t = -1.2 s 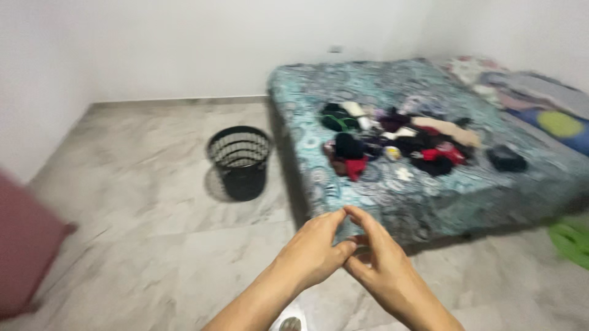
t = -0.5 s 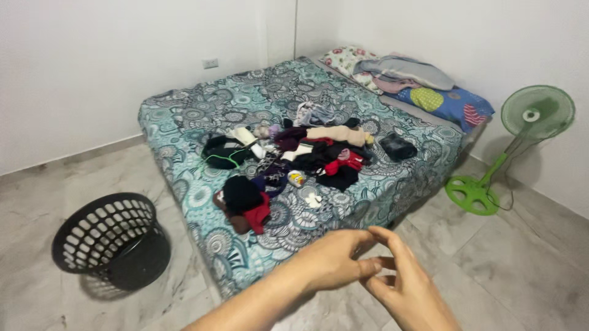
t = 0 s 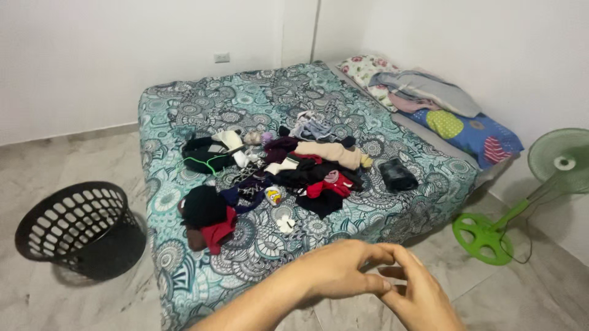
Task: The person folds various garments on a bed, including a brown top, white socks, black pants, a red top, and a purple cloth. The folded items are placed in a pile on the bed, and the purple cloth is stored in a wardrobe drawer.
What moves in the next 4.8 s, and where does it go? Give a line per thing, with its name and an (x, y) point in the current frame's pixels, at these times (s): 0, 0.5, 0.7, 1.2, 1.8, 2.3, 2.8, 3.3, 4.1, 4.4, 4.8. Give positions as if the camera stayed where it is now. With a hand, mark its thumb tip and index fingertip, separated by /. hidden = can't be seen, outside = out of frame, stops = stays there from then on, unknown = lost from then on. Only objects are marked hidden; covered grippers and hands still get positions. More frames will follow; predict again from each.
dark purple cloth: (241, 197) (241, 197) (241, 197) (241, 197) (241, 197) (241, 197) (241, 197) (241, 197) (253, 189) (258, 184) (313, 133)
left hand: (387, 291)/(394, 262) (357, 205)/(357, 192) (339, 188)/(337, 179) (342, 175)/(338, 169) (353, 178)/(344, 177) (329, 192)/(321, 196) (330, 193)/(321, 196) (317, 196)/(309, 197) (243, 193)/(236, 191) (259, 190)/(255, 193) (310, 107)/(317, 106)
right hand: (376, 288)/(376, 246) (372, 212)/(374, 188) (375, 184)/(375, 166) (374, 166)/(372, 154) (387, 151)/(379, 143) (377, 131)/(371, 127) (374, 139)/(370, 135) (360, 139)/(355, 136) (326, 139)/(321, 136) (317, 142)/(311, 138) (308, 144)/(304, 141)

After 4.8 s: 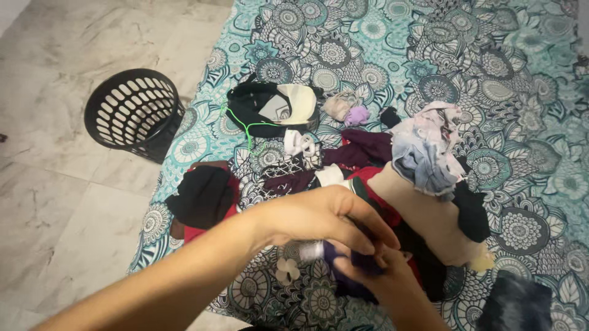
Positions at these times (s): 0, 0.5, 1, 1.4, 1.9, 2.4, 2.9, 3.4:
dark purple cloth: (354, 267) (353, 267) (364, 283) (394, 285) (459, 298) (480, 306) (497, 310) (494, 297)
white and yellow cartoon socks: (301, 221) (300, 221) (321, 217) (370, 234) (446, 241) (486, 263) (512, 249) (510, 252)
left hand: (363, 251)/(389, 246) (303, 236)/(305, 231) (326, 222)/(321, 226) (375, 220)/(374, 203) (427, 244)/(423, 217) (481, 263)/(480, 240) (537, 244)/(521, 212) (537, 276)/(544, 270)
right hand: (339, 265)/(344, 240) (370, 272)/(382, 243) (364, 282)/(377, 247) (399, 241)/(396, 238) (462, 257)/(463, 252) (494, 276)/(495, 248) (520, 264)/(540, 253) (517, 256)/(543, 241)

